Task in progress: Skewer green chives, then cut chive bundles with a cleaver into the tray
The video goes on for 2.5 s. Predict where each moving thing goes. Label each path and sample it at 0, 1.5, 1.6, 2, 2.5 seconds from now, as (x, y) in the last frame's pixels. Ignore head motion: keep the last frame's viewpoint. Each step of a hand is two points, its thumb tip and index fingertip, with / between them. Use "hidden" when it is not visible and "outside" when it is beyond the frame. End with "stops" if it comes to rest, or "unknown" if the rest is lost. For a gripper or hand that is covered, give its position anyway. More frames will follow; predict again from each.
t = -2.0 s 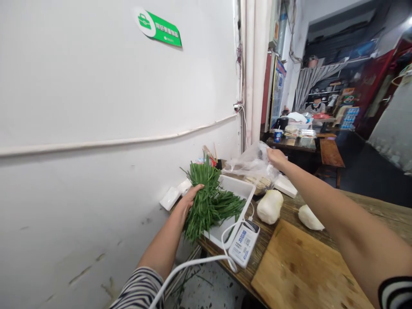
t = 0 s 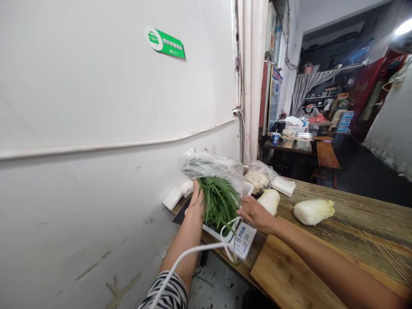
bunch of green chives: hidden hidden (213, 178) (208, 178) (202, 185)
right hand: (239, 210)/(246, 219) (232, 141)/(229, 143) (228, 139)/(227, 139) (220, 134)/(218, 129) (225, 144)/(227, 140)

